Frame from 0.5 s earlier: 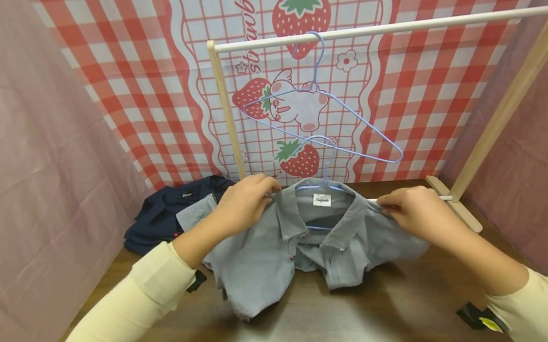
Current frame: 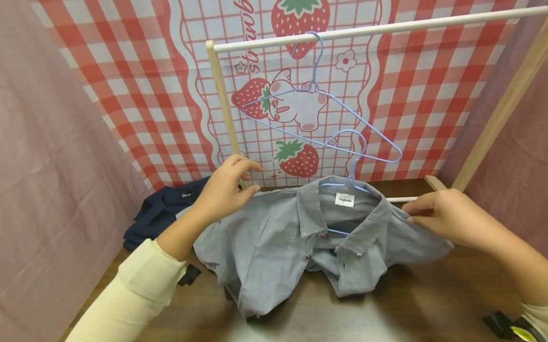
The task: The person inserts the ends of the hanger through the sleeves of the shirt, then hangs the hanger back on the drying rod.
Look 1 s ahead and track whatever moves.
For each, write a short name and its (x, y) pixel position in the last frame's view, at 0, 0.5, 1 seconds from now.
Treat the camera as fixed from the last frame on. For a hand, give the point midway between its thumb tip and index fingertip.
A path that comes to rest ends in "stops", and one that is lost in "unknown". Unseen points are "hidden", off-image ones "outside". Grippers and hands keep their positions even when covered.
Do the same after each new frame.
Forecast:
gray button-up shirt: (317, 242) (330, 242) (355, 241)
light blue wire hanger: (351, 183) (383, 181) (432, 178)
left hand: (266, 179) (250, 166) (240, 149)
right hand: (409, 217) (441, 219) (485, 219)

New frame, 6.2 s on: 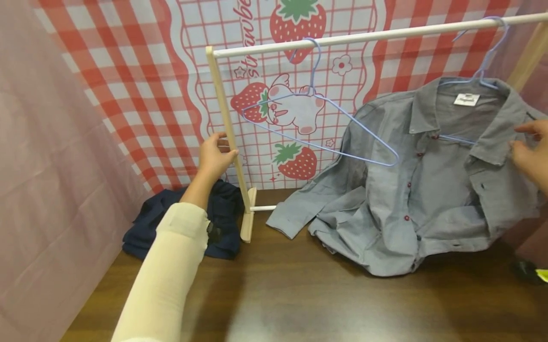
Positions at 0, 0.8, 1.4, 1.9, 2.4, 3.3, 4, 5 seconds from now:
navy button-up shirt: (167, 219) (167, 219) (167, 219) (167, 219) (167, 219) (167, 219) (182, 221) (185, 230)
left hand: (239, 142) (240, 183) (230, 206) (212, 214) (189, 218) (151, 223) (143, 236) (137, 253)

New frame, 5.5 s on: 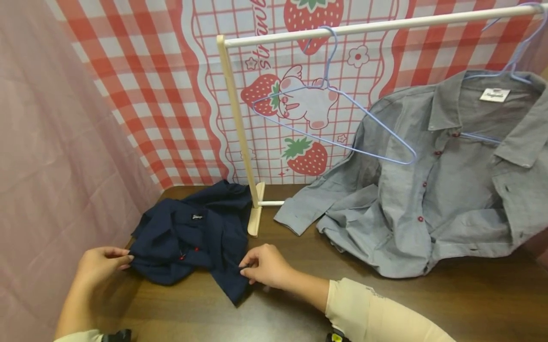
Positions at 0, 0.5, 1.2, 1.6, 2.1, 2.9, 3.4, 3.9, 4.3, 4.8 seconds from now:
navy button-up shirt: (193, 241) (194, 236) (194, 237) (194, 243) (183, 262) (178, 261) (179, 265) (184, 269) (186, 269) (201, 260)
left hand: (138, 255) (143, 242) (162, 243) (159, 259) (140, 278) (135, 259) (143, 266) (153, 271) (151, 267) (156, 249)
right hand: (247, 268) (257, 233) (246, 226) (249, 229) (244, 239) (234, 241) (239, 255) (247, 258) (251, 252) (263, 233)

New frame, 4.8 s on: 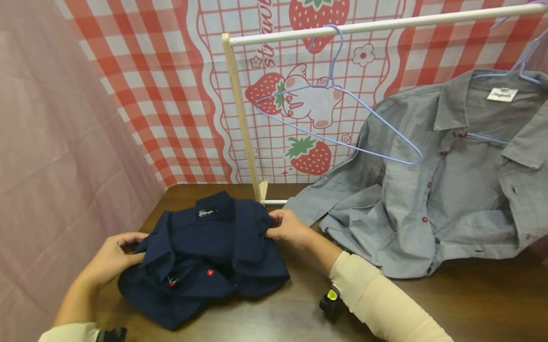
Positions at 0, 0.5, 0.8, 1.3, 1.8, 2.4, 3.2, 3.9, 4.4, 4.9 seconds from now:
navy button-up shirt: (205, 258) (226, 246) (244, 243) (282, 236) (319, 229) (314, 235) (311, 239) (311, 240) (312, 244) (315, 234)
left hand: (160, 247) (174, 231) (190, 227) (224, 217) (257, 209) (265, 213) (261, 211) (291, 196) (276, 219) (258, 196)
right hand: (267, 231) (290, 218) (311, 214) (352, 210) (392, 202) (376, 215) (382, 206) (348, 209) (362, 219) (388, 188)

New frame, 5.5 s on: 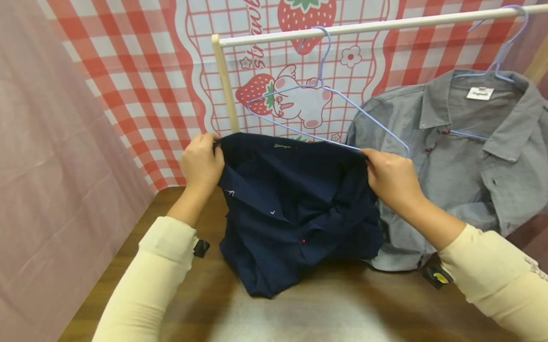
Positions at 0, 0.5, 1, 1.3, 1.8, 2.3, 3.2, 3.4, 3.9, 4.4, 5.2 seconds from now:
navy button-up shirt: (296, 209) (299, 226) (299, 235) stops
light blue wire hanger: (320, 86) (320, 86) (320, 86) (320, 86) (320, 86) (320, 86) (319, 87) (320, 87) (326, 75) (348, 65) (372, 120)
left hand: (223, 143) (240, 186) (245, 200) (246, 197) (250, 195) stops
right hand: (369, 156) (373, 184) (366, 210) (368, 210) (378, 187) (385, 127) (359, 107) (361, 107) (374, 96) (398, 94) (419, 146)

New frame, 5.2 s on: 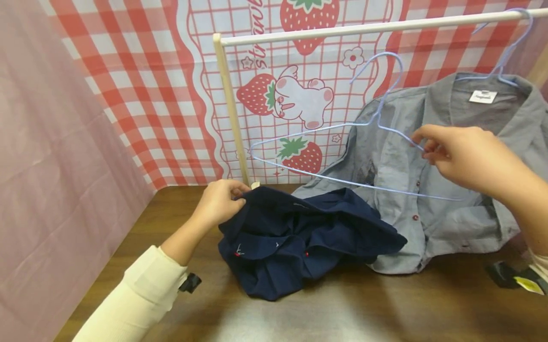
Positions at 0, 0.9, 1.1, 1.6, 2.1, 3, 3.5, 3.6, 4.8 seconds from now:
navy button-up shirt: (302, 238) (303, 238) (303, 237) (299, 244) (295, 239) (292, 241) (292, 245) (291, 245) (300, 234)
light blue wire hanger: (375, 122) (336, 191) (320, 195) (302, 191) (299, 182) (294, 189) (291, 195) (290, 195) (272, 170)
left hand: (253, 195) (259, 188) (266, 188) (282, 191) (296, 192) (285, 189) (280, 193) (279, 193) (264, 176)
right hand: (422, 148) (386, 209) (370, 212) (349, 211) (337, 209) (339, 214) (337, 224) (339, 222) (398, 199)

